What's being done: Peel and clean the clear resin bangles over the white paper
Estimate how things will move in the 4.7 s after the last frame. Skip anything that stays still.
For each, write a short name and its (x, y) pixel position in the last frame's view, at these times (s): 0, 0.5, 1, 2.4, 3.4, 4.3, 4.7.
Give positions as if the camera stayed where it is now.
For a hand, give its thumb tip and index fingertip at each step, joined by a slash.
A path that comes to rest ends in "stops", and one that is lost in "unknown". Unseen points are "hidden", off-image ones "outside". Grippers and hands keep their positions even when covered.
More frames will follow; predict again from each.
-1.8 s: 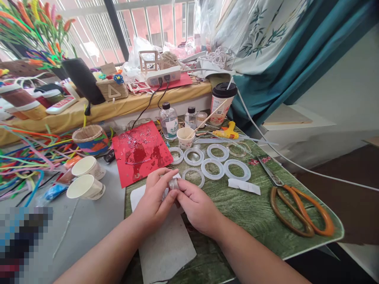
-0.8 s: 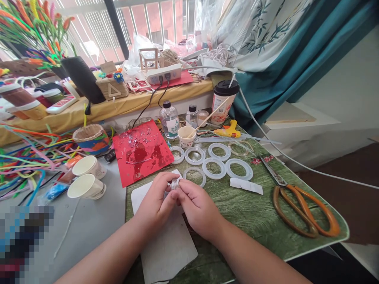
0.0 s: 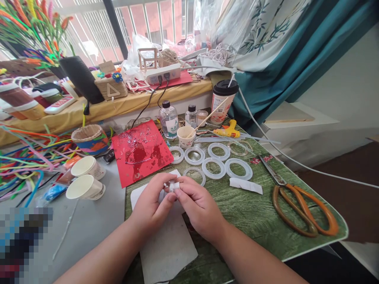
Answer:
clear resin bangle: (168, 189) (165, 193) (173, 191) (172, 188) (173, 190) (171, 185) (176, 190)
left hand: (173, 190)/(176, 177) (170, 193)/(177, 187) (179, 196)/(181, 175) (175, 188)/(180, 178) (168, 182)/(177, 182) (165, 178)/(177, 180) (174, 187)/(179, 170)
right hand: (175, 188)/(170, 202) (176, 188)/(169, 198) (171, 189)/(171, 199) (173, 188)/(171, 200) (171, 202)/(160, 205) (170, 207)/(157, 207) (175, 182)/(173, 195)

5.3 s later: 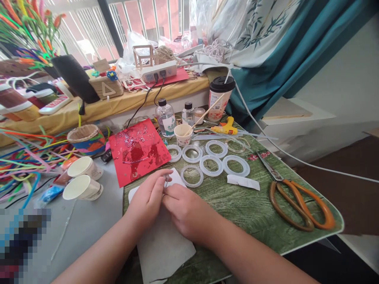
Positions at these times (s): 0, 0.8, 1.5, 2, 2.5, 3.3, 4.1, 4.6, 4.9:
small folded white paper piece: (168, 184) (166, 185) (172, 177) hidden hidden (174, 177) (177, 177) (182, 176) (181, 174)
left hand: (164, 178)/(173, 173) (162, 176)/(173, 178) (165, 181)/(172, 174) (164, 178)/(171, 175) (160, 174)/(168, 172) (161, 174)/(165, 165) (158, 170)/(168, 167) (159, 170)/(164, 177) (167, 177)/(164, 186)
right hand: (167, 202)/(157, 208) (167, 203)/(157, 210) (170, 194)/(164, 202) (170, 199)/(164, 207) (168, 207)/(160, 215) (176, 181)/(172, 193) (178, 180)/(173, 192) (182, 180)/(172, 185) (182, 179)/(174, 186)

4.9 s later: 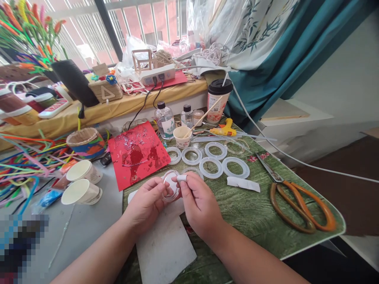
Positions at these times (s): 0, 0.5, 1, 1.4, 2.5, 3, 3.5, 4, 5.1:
clear resin bangle: (171, 186) (172, 187) (177, 193) (174, 195) (173, 188) (174, 188) (170, 186) stops
small folded white paper piece: (181, 177) (176, 181) (179, 180) (178, 183) (175, 182) (178, 181) (174, 182) (169, 187) (171, 185)
left hand: (166, 181)/(164, 190) (171, 191)/(172, 180) (173, 199)/(181, 173) (179, 207)/(181, 177) (171, 189)/(179, 175) (171, 189)/(177, 177) (166, 185)/(173, 178) (163, 182)/(172, 179) (164, 180)/(173, 173)
right hand: (181, 182)/(174, 189) (176, 184)/(178, 198) (175, 183)/(175, 195) (172, 185)/(173, 197) (174, 189)/(179, 203) (174, 191)/(178, 205) (171, 197)/(167, 208) (169, 201)/(161, 208) (167, 199)/(168, 212)

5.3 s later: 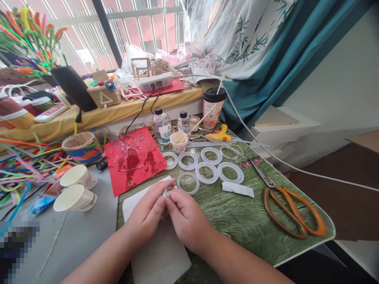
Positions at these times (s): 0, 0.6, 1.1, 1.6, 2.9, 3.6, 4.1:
small folded white paper piece: (168, 192) (173, 188) (173, 186) (174, 186) hidden (166, 195) (171, 193)

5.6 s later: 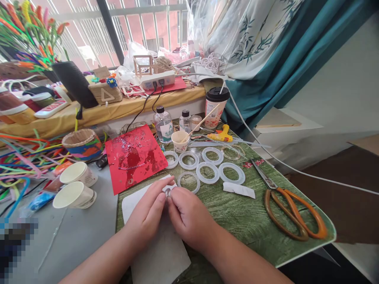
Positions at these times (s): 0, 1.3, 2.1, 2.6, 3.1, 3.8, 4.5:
left hand: (164, 192)/(173, 182) (164, 196)/(176, 188) (171, 199)/(178, 191) (167, 196)/(177, 188) (166, 196)/(177, 183) (164, 200)/(177, 182) (162, 198)/(176, 180)
right hand: (169, 200)/(174, 213) (167, 209)/(173, 224) (172, 196)/(175, 211) (168, 203)/(173, 219) (173, 195)/(180, 210) (169, 203)/(177, 216) (167, 206)/(173, 220)

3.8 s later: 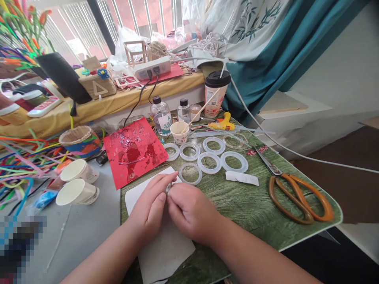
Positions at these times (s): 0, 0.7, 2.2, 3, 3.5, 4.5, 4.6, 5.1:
right hand: (171, 195)/(179, 207) (169, 198)/(176, 211) (170, 194)/(178, 208) (171, 194)/(176, 208) (174, 187)/(181, 200) (174, 188)/(183, 201) (173, 191)/(183, 204) (173, 193)/(182, 207)

